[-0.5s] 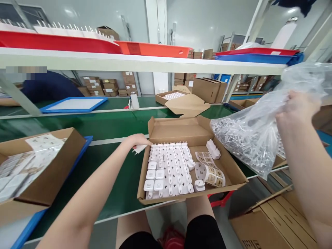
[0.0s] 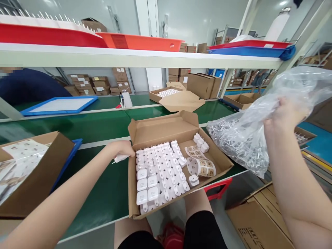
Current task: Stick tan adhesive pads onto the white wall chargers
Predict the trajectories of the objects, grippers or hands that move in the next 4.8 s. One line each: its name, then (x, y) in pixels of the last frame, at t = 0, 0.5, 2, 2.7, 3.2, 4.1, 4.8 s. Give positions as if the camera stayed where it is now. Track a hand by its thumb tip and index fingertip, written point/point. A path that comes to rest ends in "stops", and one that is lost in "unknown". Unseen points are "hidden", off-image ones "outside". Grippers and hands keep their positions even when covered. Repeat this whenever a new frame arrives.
clear plastic bag of silver rings: (249, 131) (235, 121) (245, 131) (227, 127) (230, 135) (233, 137) (233, 137)
cardboard box of white chargers: (171, 167) (159, 169) (169, 160) (169, 160) (169, 160) (169, 160) (168, 166)
white wall charger: (120, 158) (111, 157) hidden hidden hidden (190, 224) (158, 226)
left hand: (142, 145)/(139, 142) (129, 155)/(124, 154) unknown
right hand: (272, 88)/(281, 82) (226, 90)/(229, 86) (219, 153)/(218, 149) (225, 140)/(224, 136) (232, 150)/(223, 141) (198, 243)/(193, 206) (208, 180)/(206, 179)

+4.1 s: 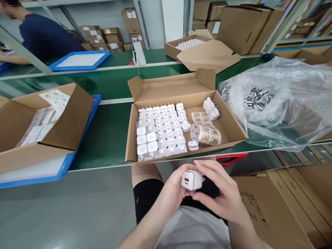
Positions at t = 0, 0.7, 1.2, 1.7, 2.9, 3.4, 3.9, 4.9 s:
clear plastic bag of silver rings: (270, 102) (270, 102) (270, 102) (272, 96) hidden hidden (263, 97) (263, 97)
cardboard box of white chargers: (179, 127) (175, 126) (170, 126) stops
white wall charger: (191, 181) (161, 174) (173, 176) (187, 179) (149, 185) (151, 191) (176, 180) (178, 165)
left hand: (192, 162)/(201, 172) (157, 169)/(159, 164) unknown
right hand: (198, 196)/(198, 167) (219, 146)/(217, 144) (237, 140)/(231, 129) (244, 119)/(240, 117) unknown

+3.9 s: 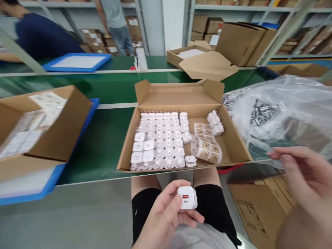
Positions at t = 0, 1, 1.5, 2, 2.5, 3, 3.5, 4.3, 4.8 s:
white wall charger: (187, 198) (189, 181) (200, 143) (199, 143) (197, 143) (198, 145) (200, 145) (200, 140) (200, 140)
sheet of tan adhesive pads: (206, 145) (210, 139) (219, 154) (222, 156) (219, 153) (218, 154) (215, 153) (213, 151) (215, 150)
left hand: (182, 192)/(190, 187) (203, 170)/(198, 163) (211, 135)/(215, 146) (216, 142)/(213, 147) (208, 137)/(214, 142) (211, 138)/(214, 146) (215, 143)/(212, 149) (215, 148)/(210, 154) (212, 145)/(204, 152)

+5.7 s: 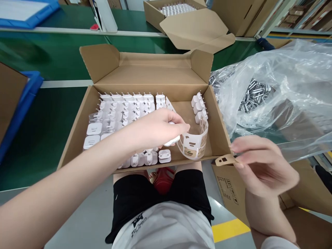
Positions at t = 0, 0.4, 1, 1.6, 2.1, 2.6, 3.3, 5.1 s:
white wall charger: (172, 138) (158, 147) (155, 214) (149, 208) (149, 205) (148, 212) (149, 211) (149, 207)
sheet of tan adhesive pads: (193, 142) (195, 143) (188, 150) stops
tan adhesive pad: (225, 160) (205, 155) (191, 208) (184, 192) (181, 195) (177, 198) stops
left hand: (190, 131)/(186, 140) (185, 129)/(179, 131) (152, 195)/(169, 194) (169, 204)/(169, 204) (173, 202)/(170, 206) (159, 200)/(165, 203) (165, 202)/(167, 201) (170, 198)/(172, 209)
right hand: (233, 162)/(234, 170) (208, 149)/(211, 155) (199, 204)/(200, 206) (194, 196)/(193, 207) (190, 202)/(191, 208) (186, 203)/(188, 210) (185, 200)/(185, 206) unknown

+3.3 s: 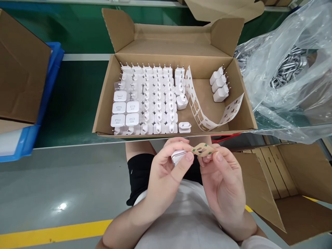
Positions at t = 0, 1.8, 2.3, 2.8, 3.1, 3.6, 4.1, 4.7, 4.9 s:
white wall charger: (179, 158) (176, 158) (177, 158) (181, 150) (184, 153) (186, 166) (185, 172) stops
tan adhesive pad: (203, 149) (202, 153) (202, 156) (209, 181) (213, 177) (217, 187) (204, 182) (190, 182) (189, 180)
left hand: (194, 150)/(194, 152) (194, 154)/(198, 159) (196, 156)/(199, 161) (174, 157)/(174, 129) (182, 164)/(184, 143) (183, 177)/(187, 158) (194, 198)/(192, 160) (176, 170)/(198, 175) (175, 178)/(195, 173)

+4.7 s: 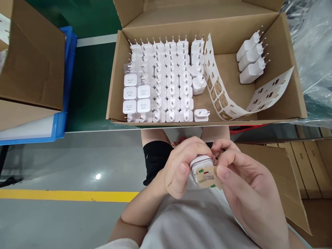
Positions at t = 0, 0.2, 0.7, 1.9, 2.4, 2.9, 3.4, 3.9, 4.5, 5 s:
tan adhesive pad: (209, 177) (207, 175) (206, 175) (204, 171) (204, 172) (205, 172) (206, 173) (206, 174) stops
left hand: (192, 164)/(216, 169) (191, 174)/(213, 167) (195, 174)/(216, 171) (197, 173)/(213, 167) (198, 173)/(213, 167) (199, 176)/(213, 169) (199, 179)/(213, 169) (205, 180)/(214, 170) stops
right hand: (214, 165)/(217, 182) (212, 163)/(216, 176) (212, 163)/(218, 177) (209, 160)/(214, 174) (207, 159)/(214, 173) (207, 163)/(216, 176) (208, 164)/(217, 178) (206, 164)/(215, 179) (205, 167)/(213, 182) (206, 169)/(216, 182)

